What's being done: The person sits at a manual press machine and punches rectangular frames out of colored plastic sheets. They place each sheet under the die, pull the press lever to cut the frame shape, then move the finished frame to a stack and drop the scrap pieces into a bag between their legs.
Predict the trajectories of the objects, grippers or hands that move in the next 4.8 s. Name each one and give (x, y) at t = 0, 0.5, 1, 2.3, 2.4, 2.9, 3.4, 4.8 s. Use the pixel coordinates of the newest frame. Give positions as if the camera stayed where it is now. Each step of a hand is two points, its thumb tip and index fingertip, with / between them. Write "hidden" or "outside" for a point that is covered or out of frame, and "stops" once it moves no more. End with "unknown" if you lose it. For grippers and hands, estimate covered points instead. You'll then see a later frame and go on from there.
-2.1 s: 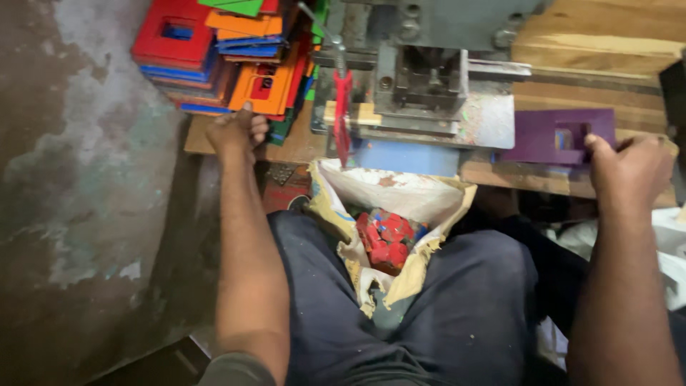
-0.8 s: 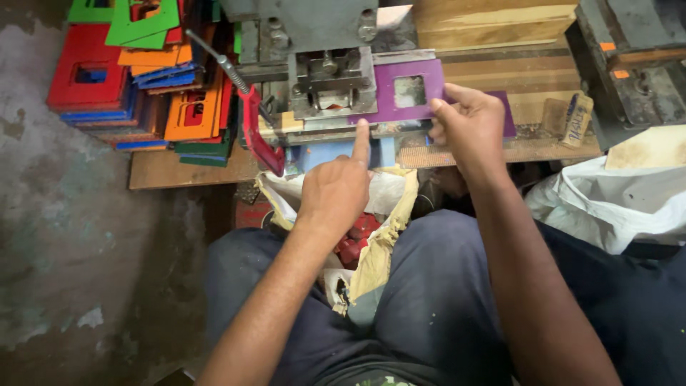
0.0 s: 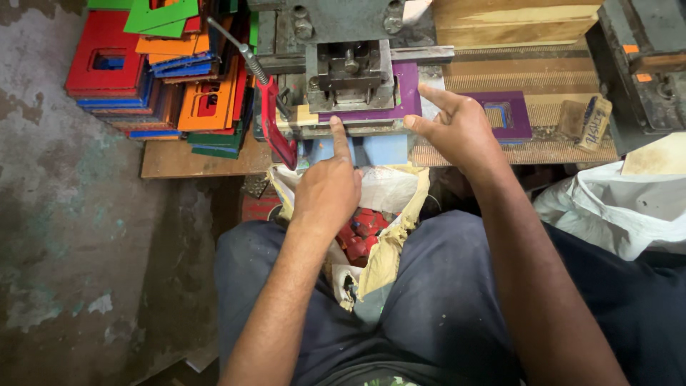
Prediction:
purple plastic sheet with cutout: (370, 96) (369, 95) (368, 95) (369, 96) (378, 98) (404, 173) (385, 176) (209, 116)
left hand: (357, 173)/(325, 120) (360, 172)/(326, 119) (360, 231)/(351, 227) (358, 214)/(353, 206) (358, 208)/(358, 195) (358, 189)/(364, 183) (334, 189)/(338, 182) (199, 140)/(197, 145)
right hand: (407, 124)/(424, 86) (404, 122)/(423, 85) (422, 103)/(435, 87) (406, 101)/(409, 86) (416, 107)/(417, 94) (453, 183)/(454, 167) (443, 178)/(441, 169) (520, 125)/(539, 133)

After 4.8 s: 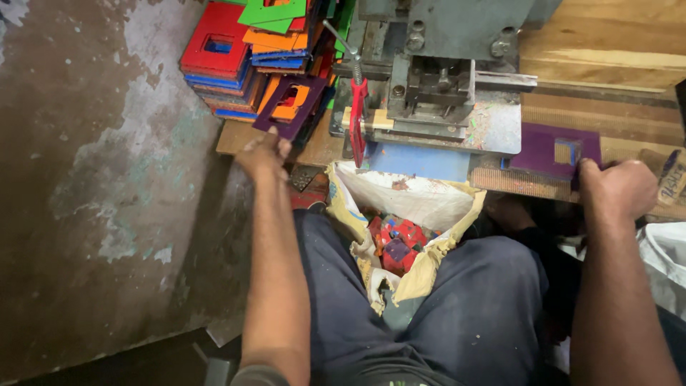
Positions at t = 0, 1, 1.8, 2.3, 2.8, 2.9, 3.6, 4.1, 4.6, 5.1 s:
purple plastic sheet with cutout: (553, 151) (581, 113) (533, 120) (528, 119) (526, 116) (526, 113) (512, 113) (451, 108) (449, 110) (448, 112)
left hand: (276, 126)/(274, 130) (271, 104)/(278, 121) (484, 178)/(484, 133) (479, 180)/(480, 135) (475, 181)/(476, 132) (474, 181)/(476, 131) (467, 187)/(456, 128) (431, 183)/(401, 124) stops
right hand: (589, 165)/(608, 177) (640, 132)/(635, 116) (563, 134)/(571, 117) (560, 135)/(567, 118) (558, 135)/(568, 118) (560, 134)/(571, 116) (540, 138)/(557, 110) (481, 138)/(502, 119) stops

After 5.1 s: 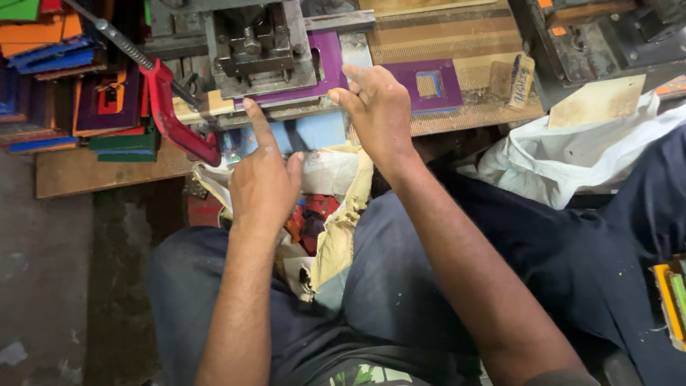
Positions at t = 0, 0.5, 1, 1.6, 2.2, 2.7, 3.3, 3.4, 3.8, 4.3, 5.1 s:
purple plastic sheet with cutout: (290, 74) (290, 73) (288, 71) (287, 70) (302, 76) (213, 210) (105, 130) (110, 125) (118, 110) stops
purple plastic sheet with cutout: (420, 86) (420, 86) (420, 86) (420, 86) (420, 86) (420, 86) (418, 86) (418, 86) (415, 86) (444, 67) (367, 63)
left hand: (300, 158)/(237, 102) (299, 159)/(238, 104) (297, 155)/(237, 98) (259, 161)/(250, 145) (261, 155)/(250, 142) (120, 238)/(126, 229) (86, 163)/(89, 172) (98, 157)/(100, 166) (123, 144)/(126, 151) (133, 177)/(152, 196) (332, 150)/(320, 92)
right hand: (334, 95)/(346, 67) (333, 96)/(344, 69) (333, 92)/(351, 62) (330, 69)/(344, 48) (343, 80)/(343, 70) (425, 94)/(433, 90) (427, 92)/(458, 90) (423, 91)/(450, 89) (430, 79)/(459, 80) (484, 52)/(490, 64) (417, 63)/(412, 66)

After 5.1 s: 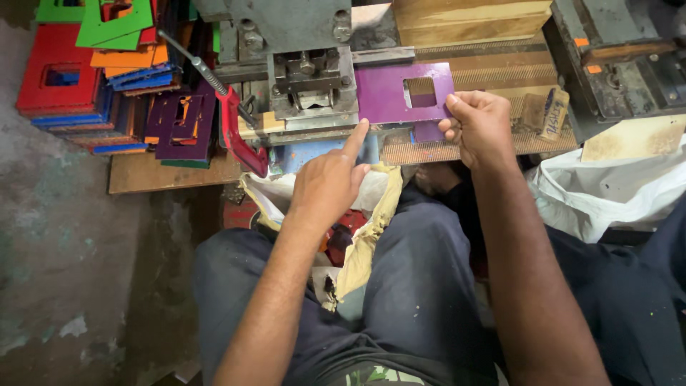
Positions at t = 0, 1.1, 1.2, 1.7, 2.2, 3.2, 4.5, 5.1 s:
purple plastic sheet with cutout: (404, 93) (397, 91) (396, 91) (396, 90) (397, 90) (356, 95) (334, 99) (333, 98)
left hand: (367, 170)/(361, 118) (375, 176)/(348, 116) (374, 176)/(346, 117) (373, 177)/(345, 116) (374, 177)/(345, 115) (360, 173)/(304, 125) (340, 171)/(280, 128) (339, 177)/(301, 135)
right hand: (451, 95)/(446, 97) (437, 117)/(442, 89) (437, 117)/(443, 89) (439, 115)/(444, 91) (437, 115)/(441, 89) (395, 116)/(404, 95) (369, 120)/(381, 100) (375, 115)/(384, 101)

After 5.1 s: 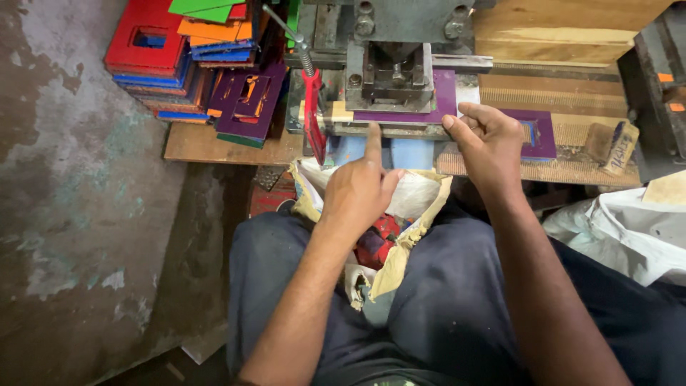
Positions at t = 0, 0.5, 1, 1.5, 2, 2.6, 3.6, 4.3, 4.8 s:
purple plastic sheet with cutout: (405, 99) (405, 99) (406, 97) (423, 125) (428, 186) (231, 131) (247, 111) stops
purple plastic sheet with cutout: (520, 133) (520, 133) (520, 133) (520, 133) (520, 133) (509, 137) (574, 95) (507, 95) (454, 93)
left hand: (402, 175)/(369, 128) (383, 192)/(374, 175) (378, 170)/(366, 150) (367, 155)/(374, 152) (368, 193)/(369, 188) (204, 162)/(203, 163) (274, 178)/(276, 197) (435, 176)/(434, 118) (415, 181)/(391, 118)
right hand: (448, 119)/(458, 107) (452, 110)/(458, 100) (442, 103)/(441, 96) (464, 132)/(464, 123) (521, 139)/(531, 146) (538, 142)/(556, 149) (603, 114)/(596, 121) (518, 106)/(513, 112) (480, 128)/(490, 104)

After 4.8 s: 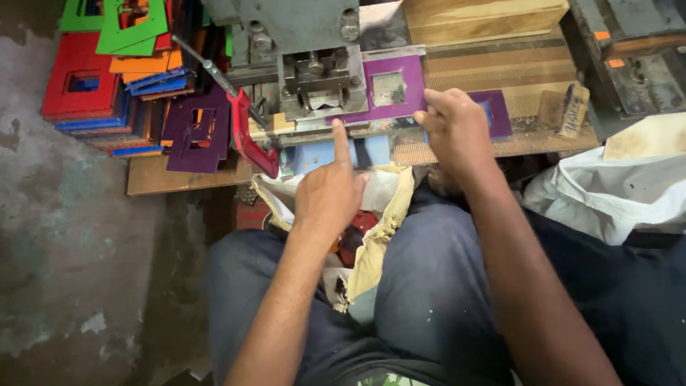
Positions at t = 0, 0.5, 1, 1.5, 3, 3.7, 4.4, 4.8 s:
purple plastic sheet with cutout: (374, 91) (345, 98) (345, 98) (343, 99) (353, 107) (378, 166) (172, 163) (197, 137)
left hand: (366, 180)/(330, 122) (345, 177)/(298, 125) (348, 176)/(299, 126) (352, 206)/(338, 182) (351, 202)/(352, 195) (332, 198)/(341, 196) (145, 198)/(145, 199) (187, 165)/(193, 173)
right hand: (420, 117)/(425, 93) (383, 121)/(394, 98) (384, 120)/(394, 97) (400, 106)/(404, 93) (396, 106)/(396, 104) (423, 173)/(431, 165) (495, 123)/(529, 128) (499, 120)/(515, 118)

